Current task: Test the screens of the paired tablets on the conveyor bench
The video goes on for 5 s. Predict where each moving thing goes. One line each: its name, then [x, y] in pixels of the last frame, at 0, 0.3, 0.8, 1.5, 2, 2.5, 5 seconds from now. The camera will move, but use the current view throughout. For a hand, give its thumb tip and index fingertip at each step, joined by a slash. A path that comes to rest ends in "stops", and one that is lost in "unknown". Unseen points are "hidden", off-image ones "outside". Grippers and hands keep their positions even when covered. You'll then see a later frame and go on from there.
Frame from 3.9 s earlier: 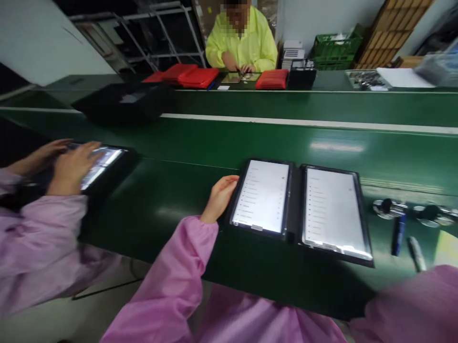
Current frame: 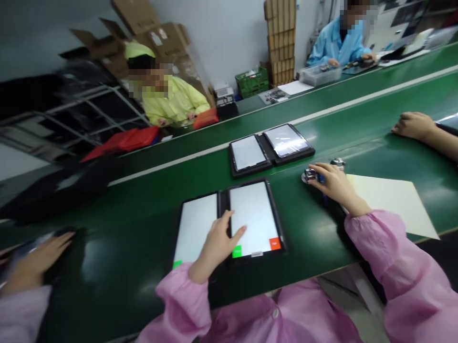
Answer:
black tray with two tablets: [225, 227] [228, 228] [230, 226] [247, 220] stops
clear protective screen film: [253, 219] [253, 219] [253, 219] [254, 211] [257, 196] [258, 196] [266, 214]
clear protective screen film: [196, 229] [196, 229] [196, 229] [196, 229] [196, 229] [196, 229] [221, 231]
left hand: [242, 227]/[233, 212] [243, 260]/[240, 243] [234, 256]/[238, 261] [237, 229]/[238, 233] [237, 186]/[239, 187] [238, 185]/[239, 187] [227, 198]/[231, 200]
right hand: [306, 179]/[304, 168] [298, 178]/[297, 169] [267, 175]/[264, 175] [269, 176]/[265, 178] [286, 233]/[282, 212] [289, 247]/[287, 226] [299, 228]/[281, 219]

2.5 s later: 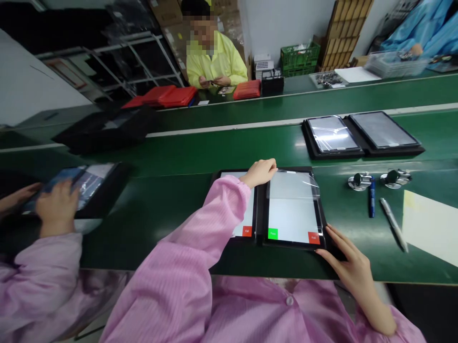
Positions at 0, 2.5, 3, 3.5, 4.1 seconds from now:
clear protective screen film: [294, 185] [312, 199] [287, 183] stops
clear protective screen film: [242, 208] [253, 212] [246, 209] [238, 206] [258, 154]
left hand: [272, 168]/[273, 171] [260, 178]/[263, 182] unknown
right hand: [321, 244]/[321, 224] [345, 231]/[325, 215] [294, 182]/[284, 175] [261, 251]/[252, 258] [267, 139]/[271, 141]

